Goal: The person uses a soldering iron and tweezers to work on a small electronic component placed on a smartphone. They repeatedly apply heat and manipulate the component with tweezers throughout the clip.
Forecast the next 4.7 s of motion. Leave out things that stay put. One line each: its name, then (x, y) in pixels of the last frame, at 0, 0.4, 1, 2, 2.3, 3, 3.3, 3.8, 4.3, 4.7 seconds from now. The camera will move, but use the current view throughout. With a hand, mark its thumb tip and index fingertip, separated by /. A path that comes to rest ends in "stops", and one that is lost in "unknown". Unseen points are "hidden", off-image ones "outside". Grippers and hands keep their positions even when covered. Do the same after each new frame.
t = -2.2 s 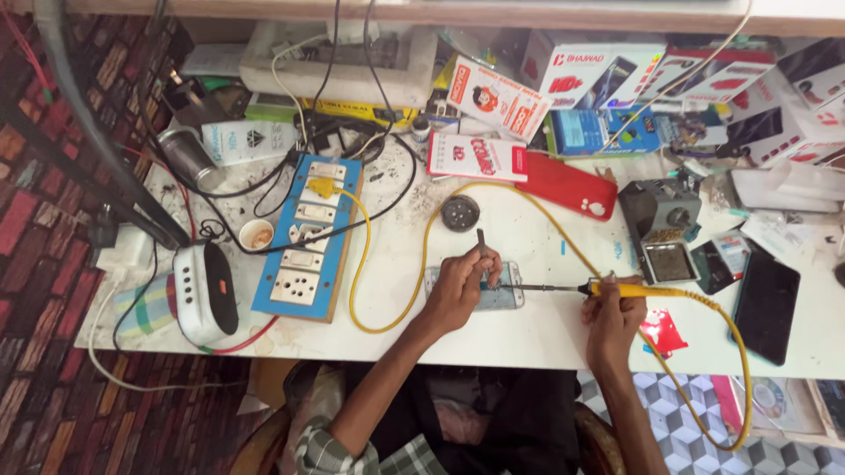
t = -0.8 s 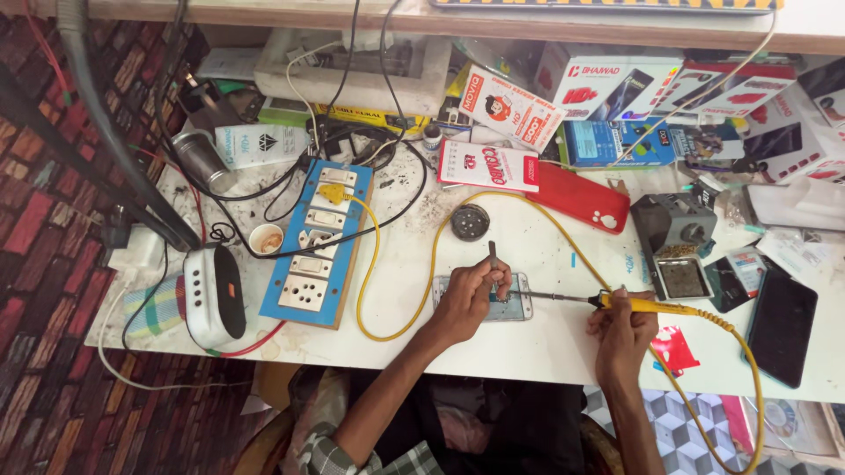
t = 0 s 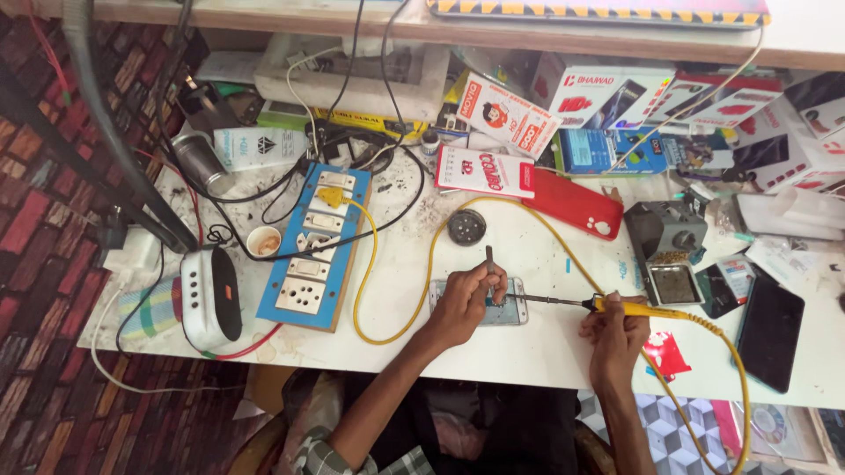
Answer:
metal tweezers: (491, 267) (492, 266) (491, 266) (425, 261) (425, 265) (437, 271) (437, 270) (433, 266) stops
left hand: (492, 275)/(499, 286) (494, 276)/(499, 289) (490, 277)/(498, 287) (431, 266)/(446, 275) (435, 272)/(447, 285) (445, 279)/(455, 293) (444, 278)/(455, 290) (442, 275)/(453, 287) (434, 270)/(446, 279) (435, 273)/(448, 282)

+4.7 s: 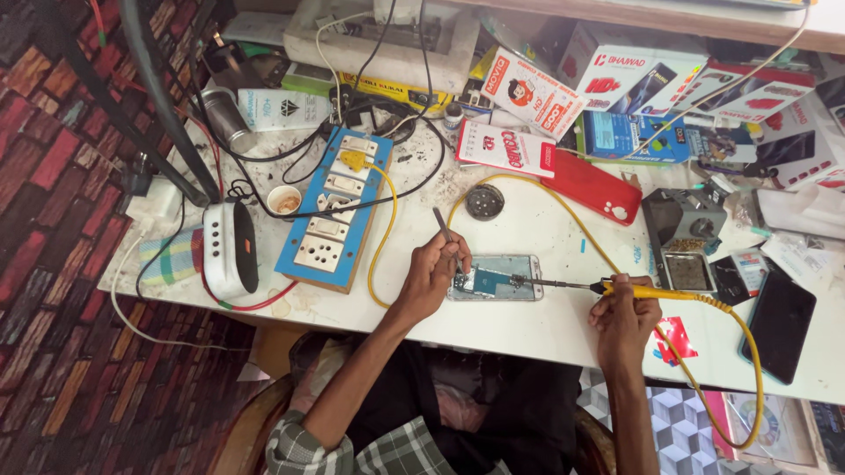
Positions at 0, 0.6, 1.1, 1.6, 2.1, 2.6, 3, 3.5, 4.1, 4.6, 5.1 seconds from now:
metal tweezers: (448, 235) (447, 232) (446, 241) (441, 243) (436, 239) (440, 242) (457, 255) (451, 261) (450, 255) (424, 248) (459, 252)
left hand: (453, 245)/(465, 255) (453, 247)/(464, 257) (453, 244)/(468, 238) (449, 245)/(463, 249) (444, 243)/(457, 248) (448, 247)/(461, 253) (452, 263)/(469, 264) (455, 263)/(470, 270) (455, 258)/(470, 263) (437, 250)/(450, 252) (463, 260)/(482, 261)
right hand: (624, 275)/(614, 288) (624, 276)/(614, 287) (623, 274)/(613, 287) (624, 274)/(613, 285) (622, 275)/(611, 285) (618, 274)/(610, 284) (630, 278)/(621, 288) (636, 281)/(625, 291) (638, 285)/(633, 291) (637, 278)/(627, 286) (636, 275)/(624, 283)

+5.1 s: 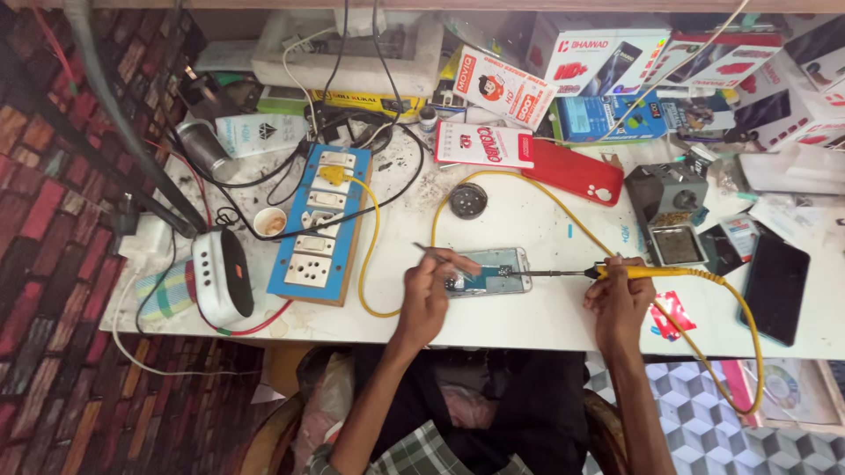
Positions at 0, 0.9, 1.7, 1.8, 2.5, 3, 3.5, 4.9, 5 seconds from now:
metal tweezers: (437, 256) (476, 236) (468, 241) stops
left hand: (442, 264)/(461, 263) (475, 235)/(489, 240) (463, 250)/(483, 247) stops

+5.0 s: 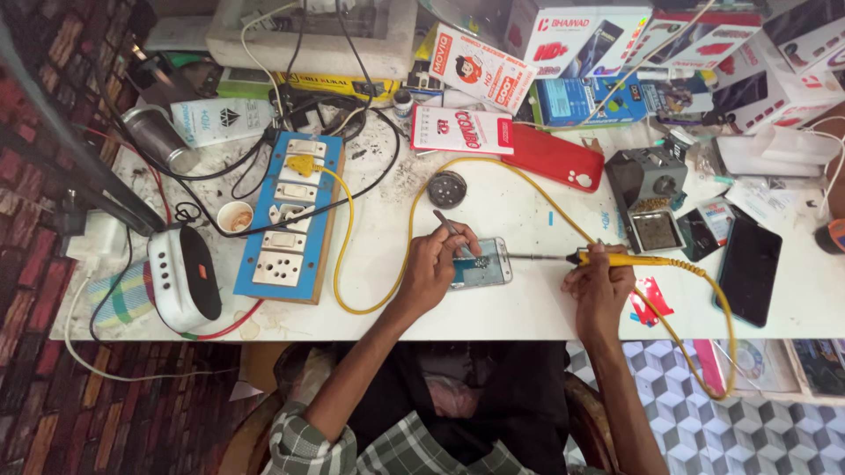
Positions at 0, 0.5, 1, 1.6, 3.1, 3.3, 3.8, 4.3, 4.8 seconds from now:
yellow soldering iron: (603, 259) (605, 260) (603, 260) (610, 263) (599, 257) (601, 259) (605, 258) (579, 300) (565, 303)
right hand: (600, 245)/(586, 255) (602, 247)/(590, 255) (599, 247)/(591, 260) (606, 248)/(594, 255) (597, 246)/(588, 254) (600, 245)/(590, 253) (604, 245)/(593, 255) (566, 284)/(578, 286) (551, 287)/(562, 287)

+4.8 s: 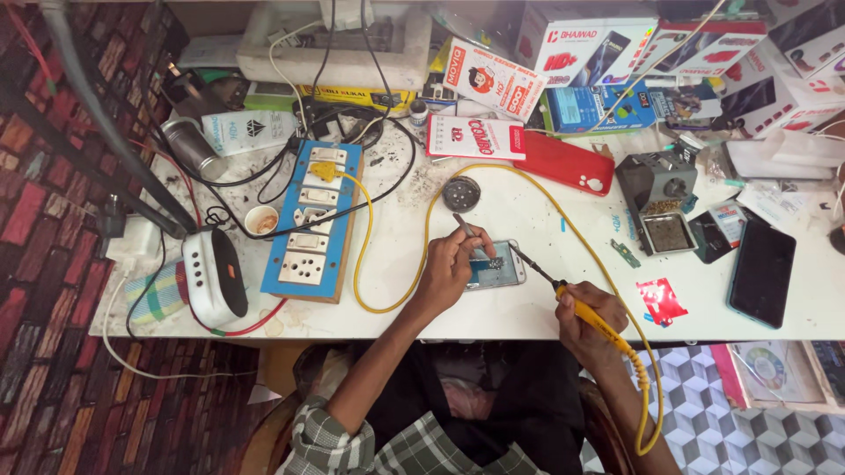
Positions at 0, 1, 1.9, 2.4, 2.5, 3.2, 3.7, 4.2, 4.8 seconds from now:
yellow soldering iron: (577, 306) (606, 288) (606, 262) (603, 263) (603, 262) (606, 266) (604, 264) (605, 266) (598, 264)
right hand: (563, 291)/(574, 290) (601, 276)/(603, 277) (606, 252)/(599, 259) (597, 253)/(597, 263) (597, 251)/(599, 264) (600, 249)/(602, 267) (597, 248)/(600, 266) (600, 250)/(602, 268) (592, 248)/(597, 265)

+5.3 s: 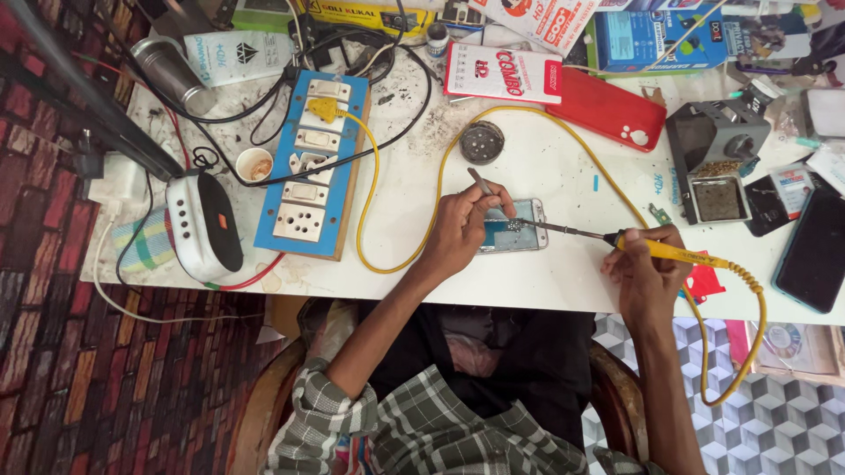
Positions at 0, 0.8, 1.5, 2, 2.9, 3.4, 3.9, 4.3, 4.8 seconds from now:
yellow soldering iron: (640, 245) (618, 301) (668, 233) (652, 232) (651, 233) (647, 232) (652, 234) stops
right hand: (633, 231)/(638, 241) (595, 295)/(612, 293) (674, 221)/(665, 226) (650, 217)/(638, 230) (650, 216)/(639, 226) (643, 219)/(635, 228) (651, 218)/(642, 227) stops

